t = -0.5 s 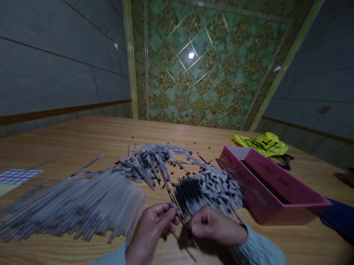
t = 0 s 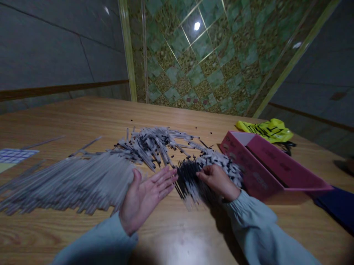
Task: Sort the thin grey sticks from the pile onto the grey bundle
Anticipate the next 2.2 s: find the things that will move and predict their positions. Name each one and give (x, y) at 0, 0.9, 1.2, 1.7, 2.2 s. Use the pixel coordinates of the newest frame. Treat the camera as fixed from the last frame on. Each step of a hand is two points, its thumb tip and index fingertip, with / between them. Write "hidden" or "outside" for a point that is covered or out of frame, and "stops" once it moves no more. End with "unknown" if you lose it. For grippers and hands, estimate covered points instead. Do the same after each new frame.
left hand: (135, 167)/(169, 169) (145, 173)/(173, 179) (149, 175)/(173, 180) (176, 193)/(181, 198) (162, 179)/(166, 187)
right hand: (197, 173)/(205, 181) (179, 193)/(179, 194) (182, 188)/(183, 190) (217, 157)/(215, 154) (165, 171)/(164, 172)

